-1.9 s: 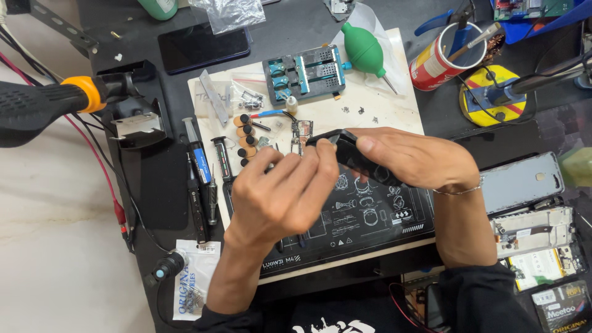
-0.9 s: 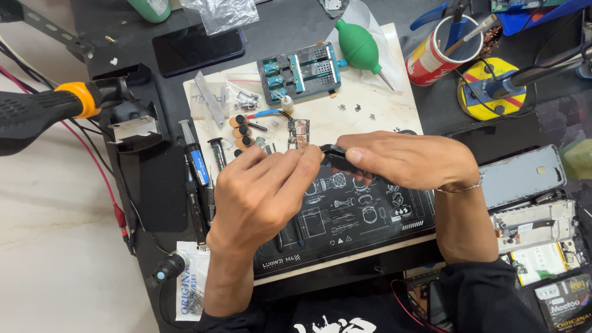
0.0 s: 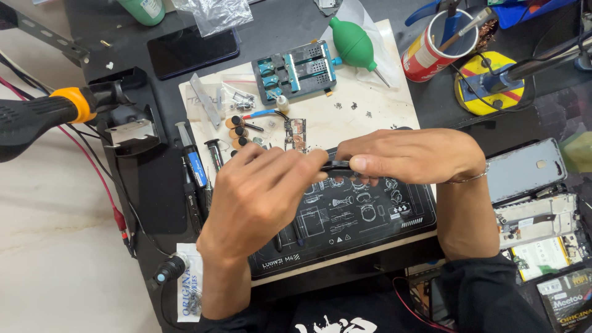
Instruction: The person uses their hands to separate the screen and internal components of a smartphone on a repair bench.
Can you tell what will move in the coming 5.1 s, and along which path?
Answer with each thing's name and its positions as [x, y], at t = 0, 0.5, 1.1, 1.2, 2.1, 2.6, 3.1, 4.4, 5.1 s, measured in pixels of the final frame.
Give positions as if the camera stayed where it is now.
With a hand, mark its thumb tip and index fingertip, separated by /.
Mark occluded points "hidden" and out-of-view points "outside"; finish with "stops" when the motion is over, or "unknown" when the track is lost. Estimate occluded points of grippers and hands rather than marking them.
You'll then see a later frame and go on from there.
black smartphone: [342, 167] [345, 162] [343, 158] [343, 159] [349, 160] [348, 157] [352, 162] [339, 159] [352, 155]
left hand: [320, 174]/[315, 156] [309, 167]/[318, 154] [313, 167]/[317, 156] [314, 166]/[318, 157] [324, 169]/[324, 158] [319, 166]/[319, 155] [319, 166]/[322, 153] [319, 161]/[322, 153] [318, 157]/[324, 146]
right hand: [356, 160]/[351, 171] [355, 151]/[342, 156] [350, 155]/[367, 168] [347, 156]/[366, 169] [358, 153]/[348, 161] [357, 151]/[348, 159] [355, 149]/[364, 172] [344, 152]/[356, 173] [364, 180]/[367, 166]

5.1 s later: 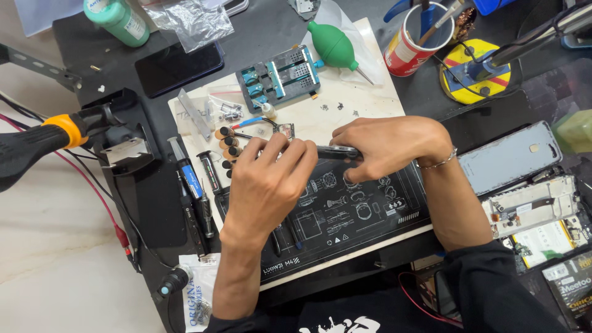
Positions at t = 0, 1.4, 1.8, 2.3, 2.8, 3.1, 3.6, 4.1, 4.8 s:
black smartphone: [337, 153] [346, 158] [343, 153] [347, 118] [340, 114] [343, 114] [340, 116] [338, 118] [334, 117]
left hand: [301, 159]/[305, 147] [324, 169]/[325, 164] [324, 166]/[324, 161] [302, 138]/[296, 138] [303, 131]/[297, 133] [305, 128]/[299, 130] [304, 126]/[297, 127] [303, 125]/[297, 128] [298, 118]/[292, 121]
right hand: [352, 176]/[356, 161] [352, 177]/[337, 161] [348, 171]/[332, 151] [447, 45]/[331, 68] [377, 43]/[354, 69] [371, 51]/[352, 73] [364, 54]/[344, 79] [357, 59]/[336, 82] [357, 58]/[335, 78]

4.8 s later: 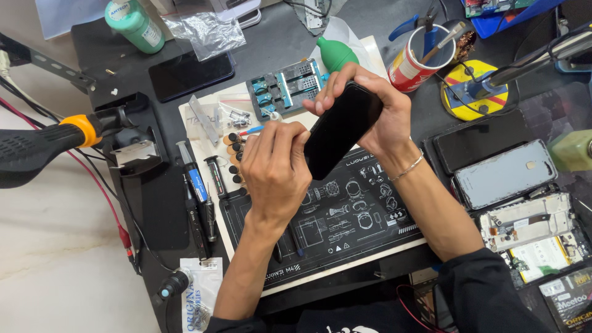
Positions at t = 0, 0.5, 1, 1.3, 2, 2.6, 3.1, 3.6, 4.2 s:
black smartphone: [341, 130] [344, 129] [346, 129] [348, 132] [358, 147] [355, 149] [353, 146] [356, 153] [355, 151]
left hand: [307, 129]/[301, 132] [308, 128]/[302, 131] [314, 132]/[311, 131] [314, 136]/[313, 136] [327, 148]/[327, 144] [325, 143]/[322, 143] [323, 138]/[321, 139] [325, 151]/[324, 148] [331, 142]/[327, 144]
right hand: [365, 76]/[343, 94] [368, 74]/[345, 90] [397, 52]/[332, 74] [405, 70]/[330, 76] [398, 98]/[343, 100] [395, 98]/[342, 100] [395, 96]/[337, 99] [399, 97]/[339, 110] [399, 101]/[343, 109]

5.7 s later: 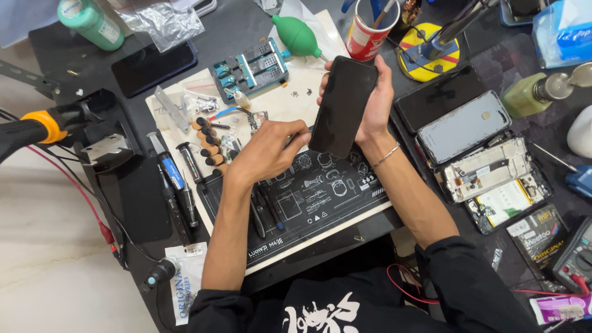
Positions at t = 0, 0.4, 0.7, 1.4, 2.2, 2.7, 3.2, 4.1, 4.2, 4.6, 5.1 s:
black smartphone: [343, 106] [356, 93] [366, 90] [343, 103] [321, 124] [316, 123] [318, 125] [334, 131] [332, 127] [326, 124] [326, 124]
left hand: [308, 135]/[304, 139] [310, 127]/[307, 133] [309, 120]/[306, 123] [287, 115]/[287, 107] [287, 123]/[289, 117] [278, 122]/[294, 112] [285, 125]/[306, 112] [308, 131]/[315, 126] [298, 129]/[313, 121] [296, 125]/[309, 115] [308, 131]/[312, 125]
right hand: [381, 56]/[330, 67] [405, 46]/[353, 50] [425, 61]/[380, 47] [408, 77]/[364, 57] [336, 128]/[311, 120] [323, 124]/[307, 119] [323, 128]/[305, 127] [337, 104]/[310, 115] [345, 124]/[311, 117] [329, 125]/[312, 118] [331, 131]/[311, 120]

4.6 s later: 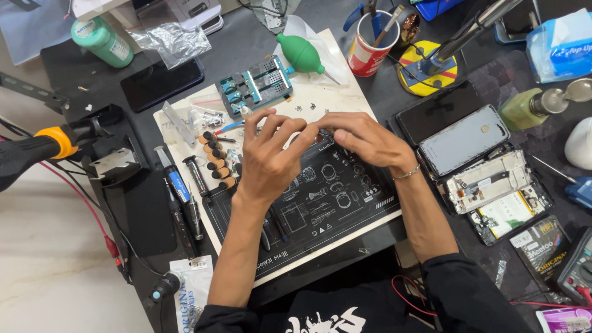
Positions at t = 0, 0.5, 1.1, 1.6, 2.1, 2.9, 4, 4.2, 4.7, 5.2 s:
left hand: [301, 136]/[314, 126] [312, 141]/[316, 136] [301, 138]/[314, 131] [298, 136]/[308, 128] [303, 140]/[308, 132] [303, 142]/[307, 132] [290, 135]/[302, 129] [303, 139]/[305, 132] [275, 134]/[288, 127] [280, 141]/[292, 132]
right hand: [332, 135]/[315, 128] [334, 141]/[314, 130] [338, 143]/[317, 129] [337, 142]/[316, 128] [339, 141]/[314, 128] [340, 146]/[317, 134] [340, 142]/[314, 135] [340, 141]/[314, 134] [344, 137]/[316, 133] [363, 140]/[324, 136]

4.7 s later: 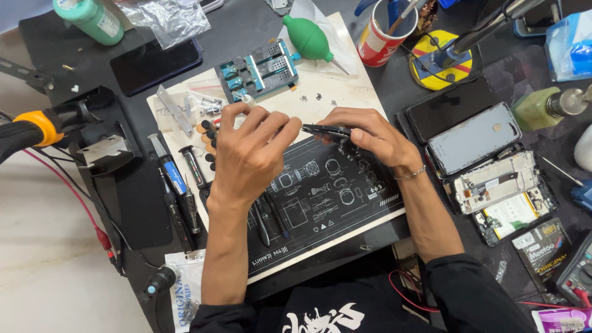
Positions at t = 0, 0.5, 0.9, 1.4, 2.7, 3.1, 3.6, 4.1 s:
black smartphone: [333, 131] [346, 137] [346, 138] [352, 134] [348, 146] stops
small thin pry blade: hidden hidden [311, 130] [321, 127] [323, 136] hidden hidden hidden
left hand: [278, 128]/[293, 122] [283, 136]/[298, 128] [303, 141]/[305, 135] [314, 137]/[309, 124] [324, 153]/[325, 142] [323, 151]/[326, 139] [321, 156]/[327, 149] [320, 156]/[322, 146]
right hand: [353, 136]/[320, 127] [375, 143]/[330, 132] [380, 147]/[331, 130] [377, 138]/[329, 131] [367, 154]/[327, 136] [360, 154]/[326, 137] [358, 153]/[326, 144] [359, 154]/[326, 145]

